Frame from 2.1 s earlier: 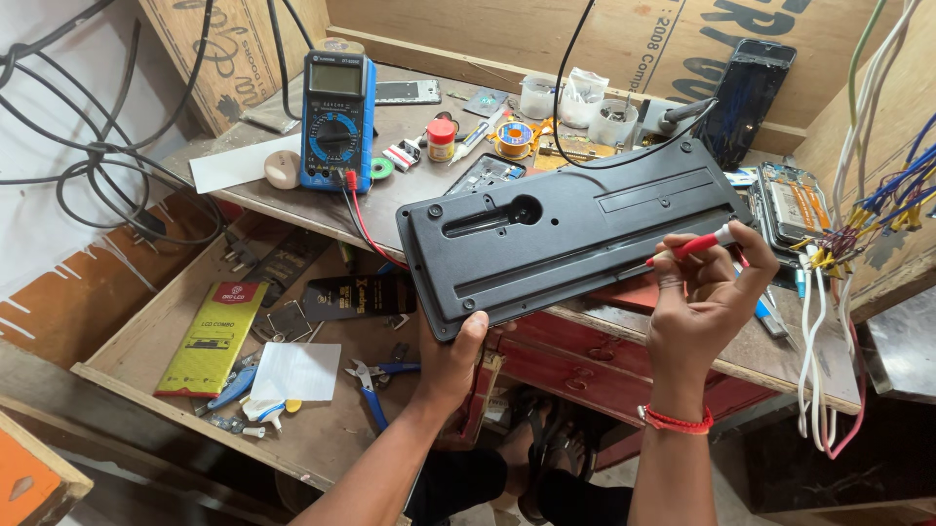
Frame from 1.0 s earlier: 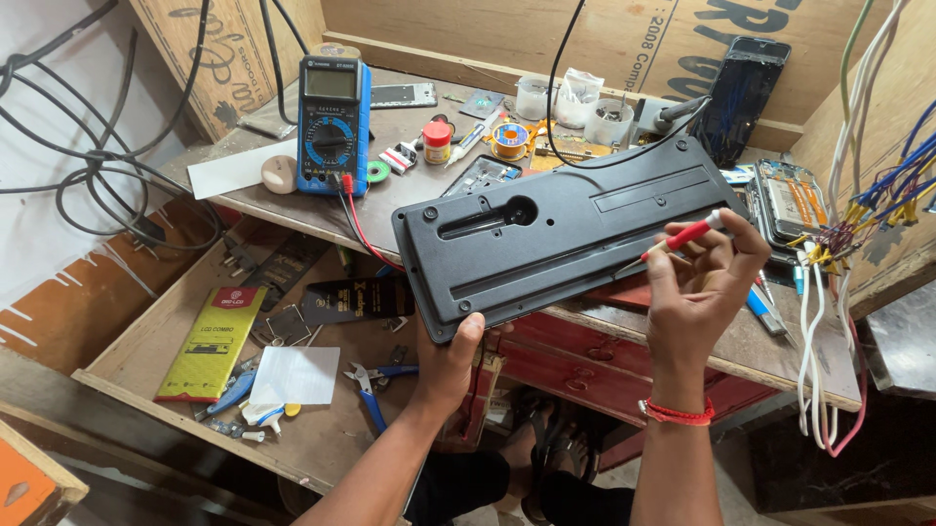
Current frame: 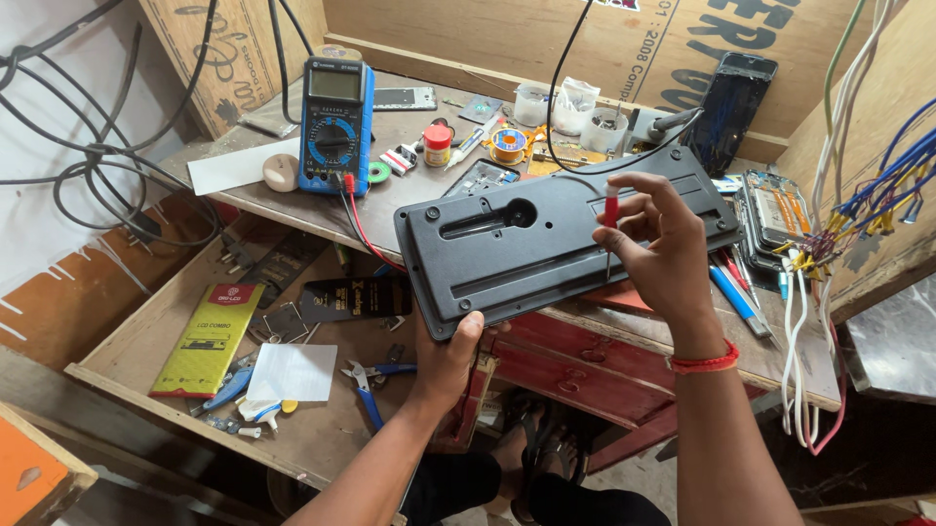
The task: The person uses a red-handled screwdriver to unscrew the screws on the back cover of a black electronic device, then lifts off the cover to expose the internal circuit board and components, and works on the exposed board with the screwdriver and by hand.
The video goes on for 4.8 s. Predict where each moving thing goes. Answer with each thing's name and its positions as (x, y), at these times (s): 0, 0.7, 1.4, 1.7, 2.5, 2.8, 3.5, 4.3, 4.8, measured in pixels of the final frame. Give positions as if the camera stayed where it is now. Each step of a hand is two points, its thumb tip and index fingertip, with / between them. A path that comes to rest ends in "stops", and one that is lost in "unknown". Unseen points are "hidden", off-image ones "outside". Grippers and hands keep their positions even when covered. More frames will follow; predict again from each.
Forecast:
black keyboard with cable: (567, 237) (482, 232) (436, 263) (463, 244) (450, 260) (443, 263) (465, 246) (498, 228) (497, 228)
red-handled screwdriver: (610, 218) (521, 226) (515, 264) (546, 245) (479, 251) (495, 262) (553, 252) (569, 228) (584, 226)
left hand: (474, 318)/(469, 285) (401, 302)/(402, 274) (367, 325)/(373, 295) (388, 315)/(397, 288) (370, 329)/(370, 299) (364, 332)/(370, 304) (381, 319)/(385, 289) (409, 307)/(409, 276) (410, 307)/(415, 279)
right hand: (590, 235)/(607, 185) (525, 229)/(522, 196) (510, 265)/(546, 226) (532, 249)/(580, 208) (477, 265)/(466, 221) (494, 272)/(497, 230) (542, 252)/(578, 224) (557, 249)/(576, 198) (574, 230)/(605, 198)

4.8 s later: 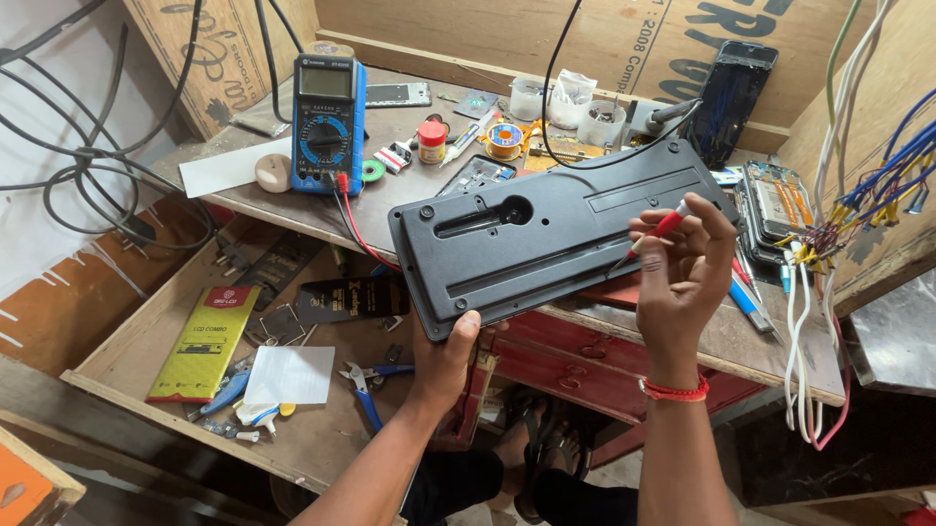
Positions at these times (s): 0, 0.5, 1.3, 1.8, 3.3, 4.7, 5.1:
black keyboard with cable: (563, 232) (553, 235) (540, 241) (513, 255) (532, 243) (499, 263) (465, 290)
red-handled screwdriver: (660, 229) (637, 230) (607, 226) (582, 250) (630, 247) (622, 279) (603, 307)
left hand: (475, 314)/(476, 285) (469, 315)/(469, 285) (457, 318)/(457, 288) (432, 330)/(431, 299) (452, 315)/(451, 287) (406, 292)/(395, 279) (367, 318)/(361, 298)
right hand: (646, 233)/(686, 200) (608, 239)/(664, 192) (595, 241)/(621, 192) (564, 263)/(596, 222) (603, 257)/(665, 222) (587, 281)/(660, 271) (572, 304)/(645, 298)

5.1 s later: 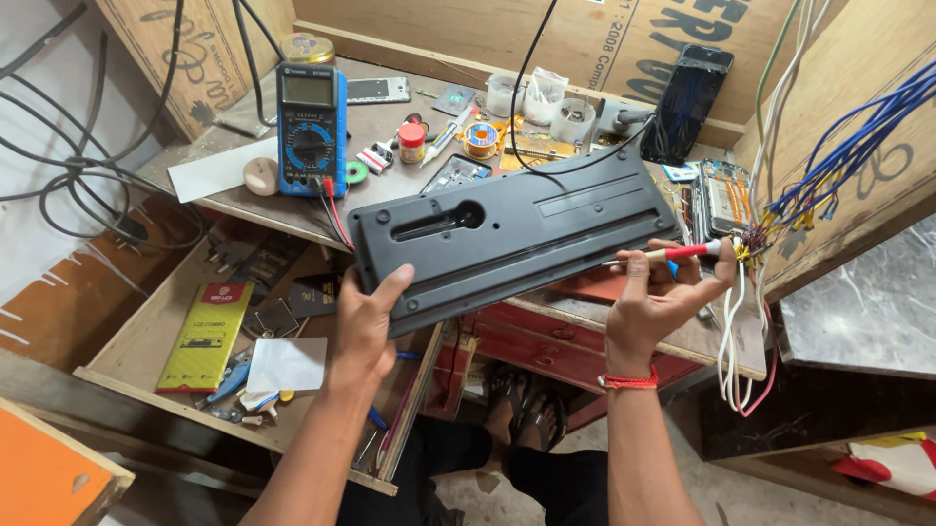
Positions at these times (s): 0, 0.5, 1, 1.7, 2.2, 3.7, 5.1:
black keyboard with cable: (515, 238) (476, 277) (482, 294) (459, 319) (430, 326) (445, 335) (451, 331)
red-handled screwdriver: (676, 253) (668, 264) (658, 263) (683, 284) (676, 288) (582, 216) (572, 211)
left hand: (406, 271)/(393, 250) (380, 349)/(353, 312) (396, 378)/(364, 357) (360, 396)/(339, 372) (326, 396)/(300, 362) (349, 402)/(314, 374) (357, 399)/(320, 378)
right hand: (637, 251)/(727, 240) (633, 263)/(716, 252) (626, 263)/(702, 247) (658, 276)/(731, 280) (653, 280)/(731, 286) (560, 223)/(615, 204) (556, 221)/(598, 201)

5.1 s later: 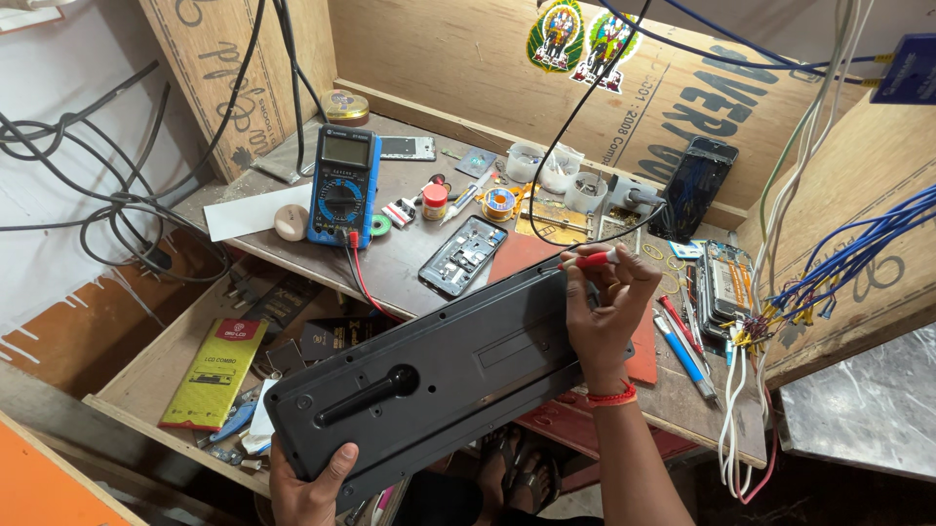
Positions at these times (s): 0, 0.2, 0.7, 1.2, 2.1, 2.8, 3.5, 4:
red-handled screwdriver: (586, 260) (582, 261) (575, 269) (580, 266) (572, 266) (602, 284) (579, 288) (574, 281)
left hand: (350, 441)/(313, 415) (352, 443)/(313, 417) (353, 444)/(314, 418) (353, 447)/(315, 416) (352, 451)/(317, 418) (343, 458)/(302, 418) stops
right hand: (570, 269)/(613, 251) (563, 264)/(604, 253) (562, 269)/(596, 264) (565, 271)/(603, 263) (574, 265)/(582, 251) (591, 283)/(637, 271) (567, 285)/(594, 277) (563, 278)/(589, 258)

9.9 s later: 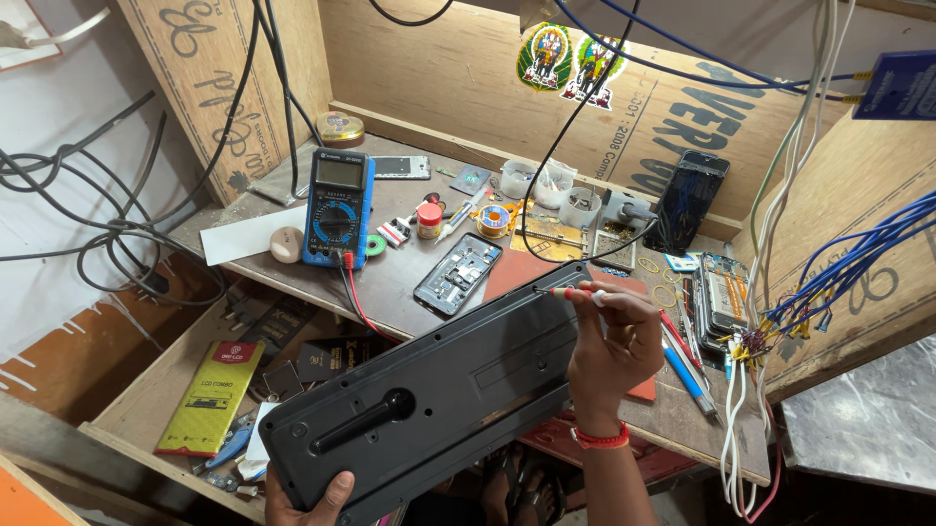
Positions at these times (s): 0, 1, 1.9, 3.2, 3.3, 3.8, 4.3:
red-handled screwdriver: (575, 294) (575, 288) (574, 290) (574, 286) (574, 286) (581, 289) (533, 332)
left hand: (346, 470)/(305, 434) (348, 471)/(306, 433) (347, 470)/(307, 430) (349, 468)/(307, 429) (349, 469)/(307, 430) (349, 468)/(307, 428) (359, 467)/(327, 430)
right hand: (575, 295)/(604, 299) (574, 297)/(603, 292) (584, 293)/(609, 289) (572, 290)/(606, 287) (578, 285)/(606, 285) (582, 291)/(613, 292) (535, 336)/(578, 334)

